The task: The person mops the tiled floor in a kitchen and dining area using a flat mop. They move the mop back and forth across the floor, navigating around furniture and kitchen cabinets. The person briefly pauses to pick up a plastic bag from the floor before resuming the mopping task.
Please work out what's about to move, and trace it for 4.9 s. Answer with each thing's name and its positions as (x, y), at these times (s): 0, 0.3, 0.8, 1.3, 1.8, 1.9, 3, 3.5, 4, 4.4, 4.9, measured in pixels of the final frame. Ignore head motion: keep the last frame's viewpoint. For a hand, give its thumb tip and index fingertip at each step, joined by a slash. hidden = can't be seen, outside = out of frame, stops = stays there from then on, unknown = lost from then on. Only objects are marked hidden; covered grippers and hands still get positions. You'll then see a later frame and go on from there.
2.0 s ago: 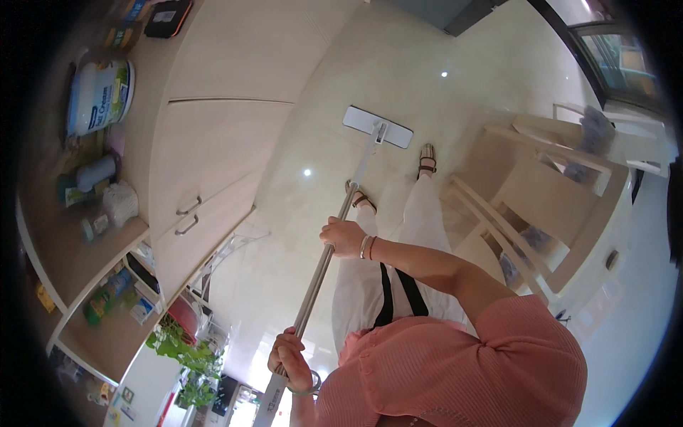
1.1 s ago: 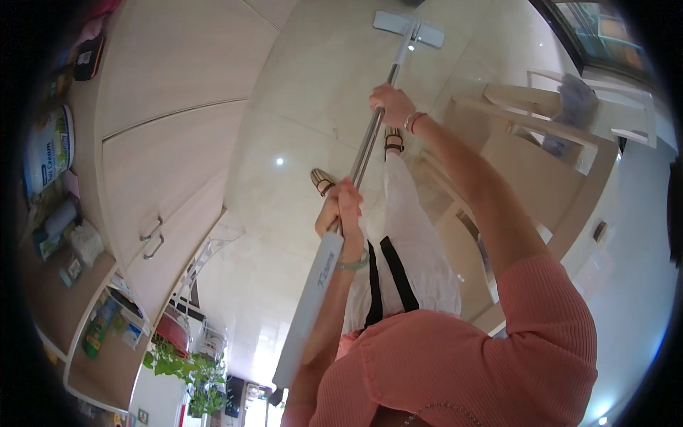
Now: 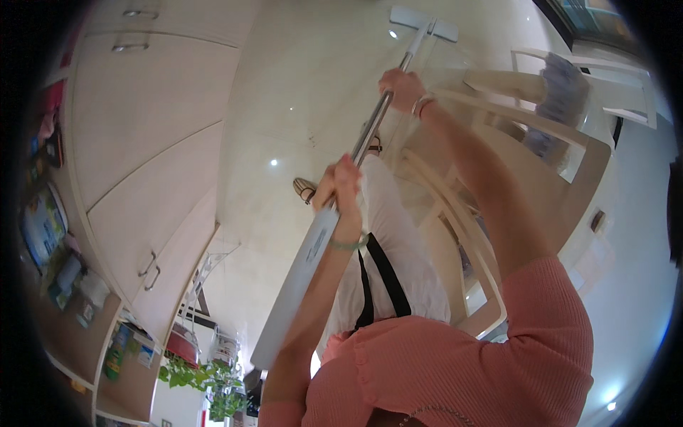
flat mop with metal handle: (379, 111) (407, 103) (288, 231) (348, 160) (392, 123) (387, 129) (314, 227) (336, 203) (376, 158) (390, 162) (293, 208)
left hand: (340, 168)/(351, 188) (385, 160)/(382, 178) (240, 320)/(255, 331) (290, 229)/(298, 244) (355, 197)/(348, 223) (351, 209)/(342, 233) (239, 313)/(251, 321) (244, 265)/(245, 282) (307, 175)/(313, 194) (347, 192)/(324, 196) (218, 303)/(214, 308)
right hand: (389, 96)/(384, 95) (403, 87)/(404, 86) (304, 205)/(299, 203) (360, 145)/(359, 140) (383, 111)/(387, 111) (380, 116)/(385, 116) (330, 221)/(328, 217) (344, 198)/(345, 192) (392, 172)/(392, 169) (397, 164)/(401, 167) (296, 191)/(301, 195)

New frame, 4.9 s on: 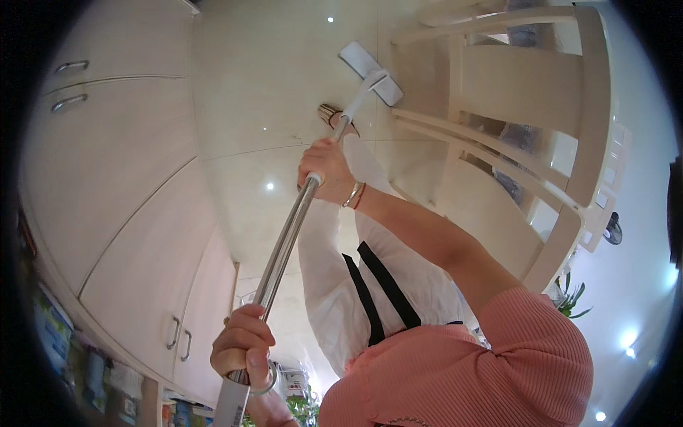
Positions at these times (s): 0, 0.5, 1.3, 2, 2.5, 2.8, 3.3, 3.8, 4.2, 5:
flat mop with metal handle: (307, 192) (282, 309) (335, 271) (366, 296) (390, 262) (373, 288) (330, 329) (303, 339) (308, 302) (342, 379)
left hand: (256, 353)/(256, 359) outside (324, 379)/(333, 379) (334, 370)/(343, 377) (366, 325)/(357, 339) (357, 366)/(343, 379) (348, 426)/outside outside (337, 402)/(339, 404) (357, 426)/(366, 424)
right hand: (303, 180)/(310, 181) (280, 280)/(279, 273) (329, 242)/(332, 244) (373, 279)/(375, 280) (391, 242)/(395, 243) (363, 256)/(369, 260) (306, 275)/(319, 282) (286, 296)/(293, 298) (301, 250)/(301, 252) (343, 357)/(339, 357)

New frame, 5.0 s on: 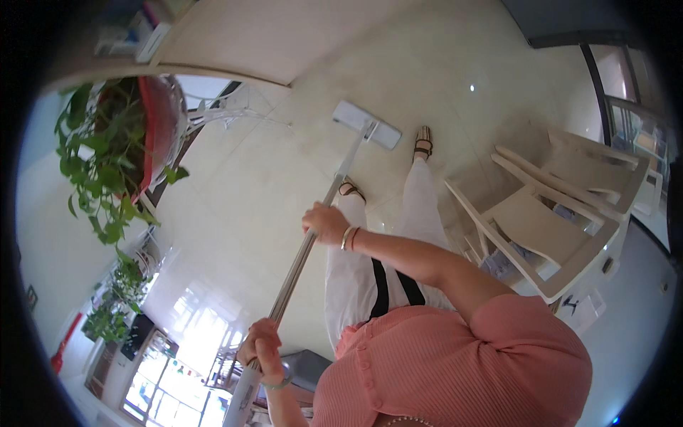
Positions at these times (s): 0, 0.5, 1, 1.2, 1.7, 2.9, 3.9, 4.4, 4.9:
flat mop with metal handle: (306, 246) (333, 227) (412, 77) (379, 109) (294, 264) (292, 210) (222, 225) (276, 267) (327, 258)
left hand: (260, 338)/(274, 348) (296, 319)/(302, 328) (396, 105)/(394, 121) (343, 163)/(352, 184) (252, 350)/(266, 362) (252, 301)/(268, 317) (186, 300)/(203, 316) (236, 344)/(252, 356) (305, 336)/(302, 345)
right hand: (310, 235)/(307, 231) (346, 214)/(339, 211) (412, 75)/(412, 73) (382, 110)/(378, 105) (304, 255)/(303, 248) (309, 197)/(304, 195) (244, 201)/(242, 200) (295, 241)/(294, 237) (339, 224)/(345, 223)

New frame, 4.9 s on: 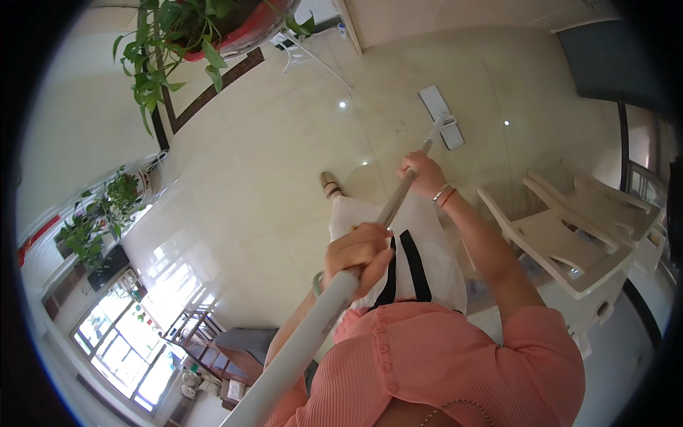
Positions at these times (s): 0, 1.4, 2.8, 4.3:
flat mop with metal handle: (403, 187) (231, 221) (237, 218) (209, 153)
left hand: (386, 250)/(371, 267) (181, 290)/(178, 294) (182, 281)/(181, 288) (160, 206)/(164, 223)
right hand: (402, 172)/(409, 173) (257, 215)/(254, 213) (264, 209)/(261, 207) (236, 137)/(235, 138)

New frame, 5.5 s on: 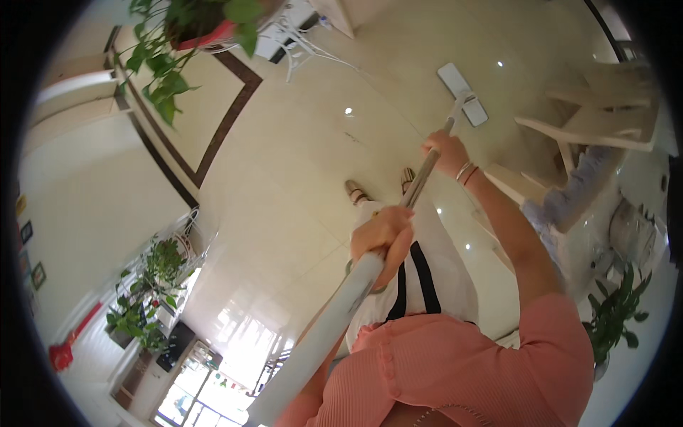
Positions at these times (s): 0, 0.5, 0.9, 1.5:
flat mop with metal handle: (427, 167) (324, 213) (275, 239) (451, 91)
left hand: (406, 229)/(392, 249) (261, 277)/(271, 279) (207, 305)/(214, 315) (423, 121)/(428, 136)
right hand: (425, 152)/(428, 155) (334, 204)/(331, 200) (290, 230)/(292, 227) (441, 88)/(437, 84)

